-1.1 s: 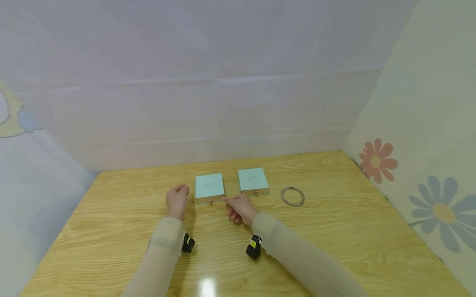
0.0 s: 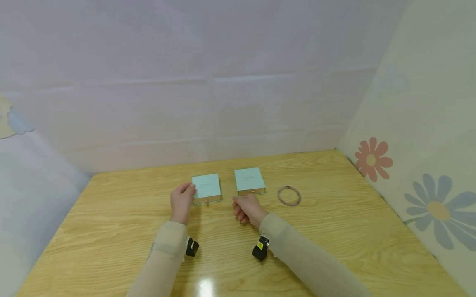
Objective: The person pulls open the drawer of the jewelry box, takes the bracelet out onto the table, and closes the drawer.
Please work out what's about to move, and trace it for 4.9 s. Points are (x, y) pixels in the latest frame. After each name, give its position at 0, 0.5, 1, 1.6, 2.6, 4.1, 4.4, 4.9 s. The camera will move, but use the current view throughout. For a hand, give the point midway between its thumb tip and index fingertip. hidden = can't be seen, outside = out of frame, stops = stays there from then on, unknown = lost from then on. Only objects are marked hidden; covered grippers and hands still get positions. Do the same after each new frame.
left hand: (196, 185) (204, 185) (211, 185) (218, 183) (231, 185) (241, 181) stops
right hand: (236, 203) (240, 202) (244, 202) (248, 201) (253, 200) stops

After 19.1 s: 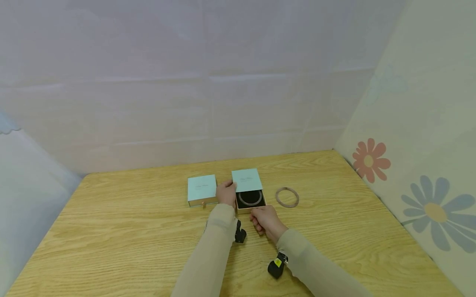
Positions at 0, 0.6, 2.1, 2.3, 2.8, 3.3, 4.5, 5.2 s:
right hand: (256, 218) (256, 218) (258, 208) (258, 204) (256, 195) (251, 198) (249, 205) (248, 205)

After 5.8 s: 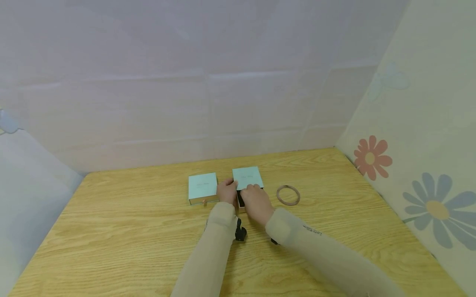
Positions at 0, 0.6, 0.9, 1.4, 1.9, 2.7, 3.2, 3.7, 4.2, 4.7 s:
pale purple bangle bracelet: hidden (251, 192) (252, 191) (255, 189) (259, 190) (267, 189) (273, 187) (280, 187) (284, 187) (289, 188)
right hand: (250, 201) (253, 198) (256, 196) (258, 192) (262, 187) (277, 183) (284, 181) (292, 181) (298, 183) (303, 182)

